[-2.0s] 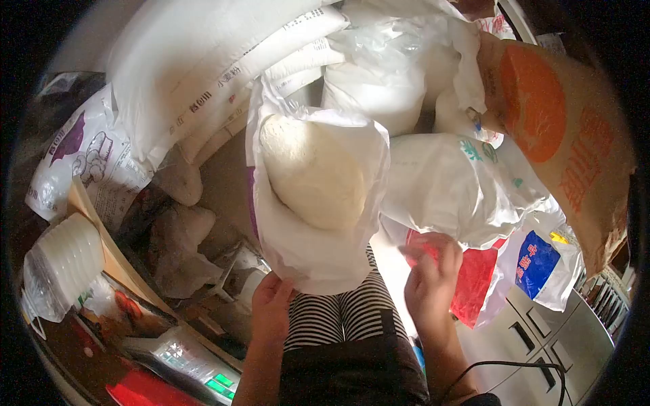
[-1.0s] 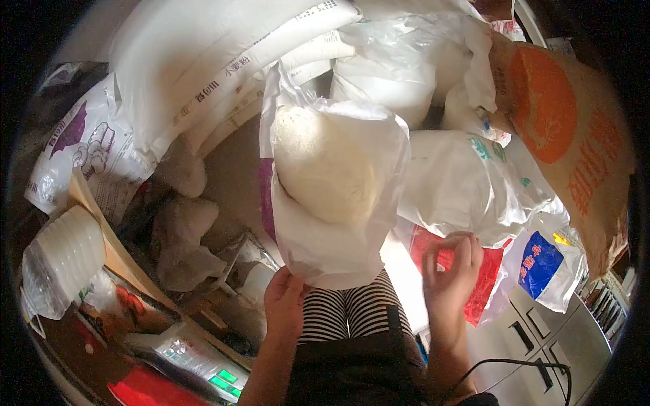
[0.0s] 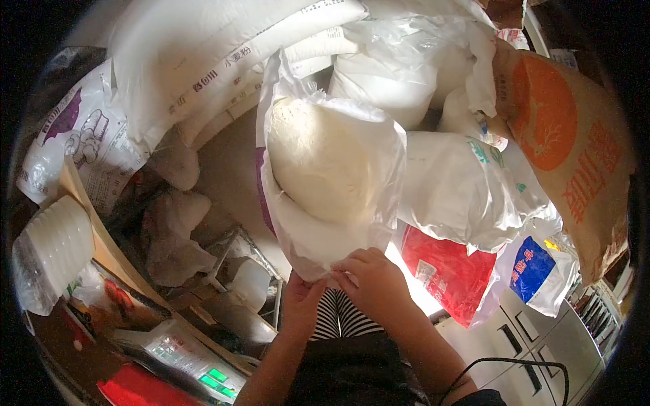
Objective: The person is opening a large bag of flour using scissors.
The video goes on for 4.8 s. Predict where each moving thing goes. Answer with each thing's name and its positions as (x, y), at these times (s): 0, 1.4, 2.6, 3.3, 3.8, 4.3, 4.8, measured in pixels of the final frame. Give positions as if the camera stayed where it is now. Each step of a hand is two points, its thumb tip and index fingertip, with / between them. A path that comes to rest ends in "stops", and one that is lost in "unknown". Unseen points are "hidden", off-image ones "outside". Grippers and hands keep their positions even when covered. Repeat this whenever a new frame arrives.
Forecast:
large white flour sack with purple print and cut top: (330, 181) (331, 182) (325, 176) (328, 170) (330, 166) (318, 173) (325, 165)
left hand: (325, 279)/(316, 257) (325, 278)/(320, 259) (291, 242)/(283, 232) (255, 210)/(249, 204) (260, 205)/(254, 201) (239, 212)/(235, 208) (242, 209)/(240, 202)
right hand: (340, 275)/(343, 269) (383, 283)/(385, 272) (376, 252)/(378, 243) (281, 198)/(279, 196) (289, 193)/(291, 186) (361, 136)/(367, 129) (259, 200)/(255, 191)

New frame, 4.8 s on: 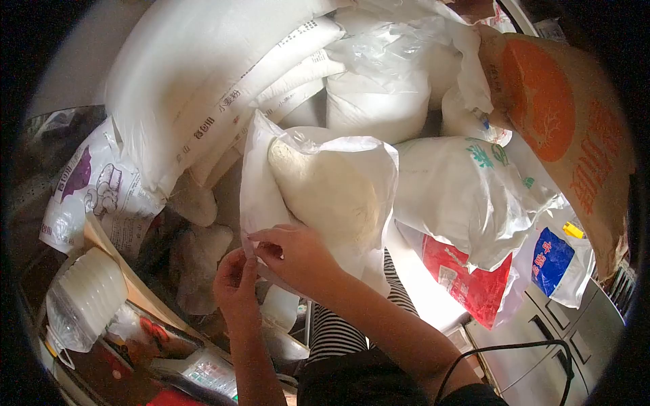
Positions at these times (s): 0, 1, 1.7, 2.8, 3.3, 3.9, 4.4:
left hand: (250, 257)/(248, 250) (253, 261)/(245, 242) (253, 258)/(244, 238) (253, 259)/(240, 233) (254, 262)/(244, 235) (248, 217)/(239, 197) (231, 213)/(230, 197)
right hand: (263, 249)/(258, 241) (269, 227)/(270, 219) (271, 223)/(272, 216) (271, 208)/(276, 208) (263, 218)/(266, 221) (364, 171)/(363, 159) (268, 192)/(270, 191)

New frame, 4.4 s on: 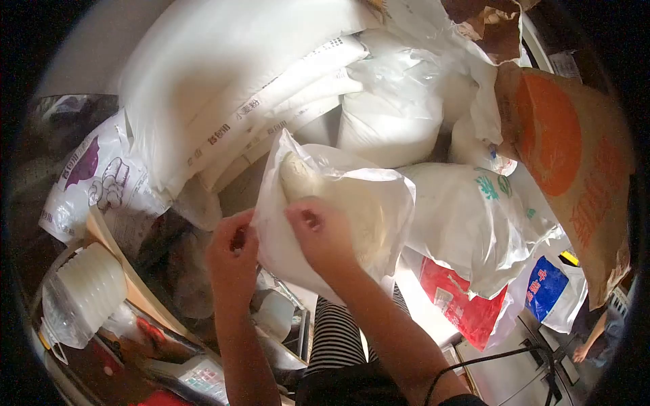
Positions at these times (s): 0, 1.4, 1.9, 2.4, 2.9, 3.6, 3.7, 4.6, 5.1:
large white flour sack with purple print and cut top: (333, 221) (330, 218) (320, 219) (318, 213) (325, 222) (320, 225) (319, 225) (318, 218) (317, 215)
left hand: (251, 230)/(250, 214) (247, 174)/(252, 160) (249, 158)/(249, 146) (251, 160)/(257, 147) (267, 169)/(274, 158) (261, 169)/(266, 163) (262, 170)/(267, 164) (299, 227)/(297, 219) (306, 209)/(303, 199)
right hand: (289, 212)/(291, 211) (291, 159)/(287, 167) (301, 160)/(297, 157) (275, 137)/(274, 142) (301, 169)/(297, 178) (309, 172)/(311, 176) (309, 176)/(311, 180) (324, 192)/(320, 197) (324, 206)/(327, 208)

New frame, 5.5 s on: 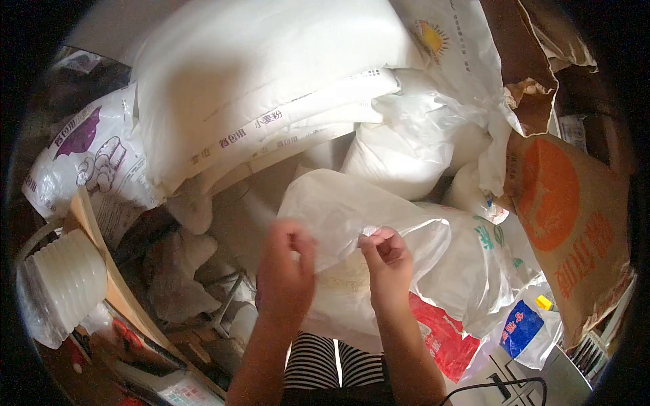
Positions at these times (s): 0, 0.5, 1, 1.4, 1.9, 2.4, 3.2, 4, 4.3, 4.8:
large white flour sack with purple print and cut top: (347, 254) (358, 259) (353, 260) (354, 265) (352, 259) (340, 253) (338, 249) (333, 244) (324, 254) (337, 259)
left hand: (305, 236)/(300, 234) (326, 244)/(322, 226) (267, 214)/(255, 199) (357, 210)/(351, 218) (317, 205)/(320, 200) (326, 222)/(319, 210) (304, 190)/(299, 191) (287, 210)/(287, 205) (327, 261)/(307, 252) (351, 273)/(338, 271)
right hand: (363, 239)/(369, 238) (373, 261)/(380, 250) (423, 272)/(451, 248) (395, 253)/(398, 242) (371, 240)/(383, 214) (361, 228)/(367, 215) (343, 221)/(346, 206) (362, 226)/(364, 223) (388, 272)/(392, 268) (377, 282)/(383, 273)

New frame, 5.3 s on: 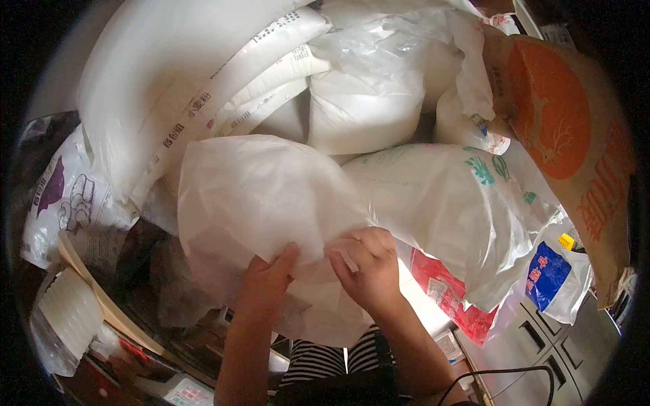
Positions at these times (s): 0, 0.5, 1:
left hand: (294, 245)/(292, 244) (289, 241)/(296, 242) (312, 269)/(308, 259)
right hand: (337, 254)/(341, 248) (397, 231)/(406, 215) (353, 252)/(356, 239)

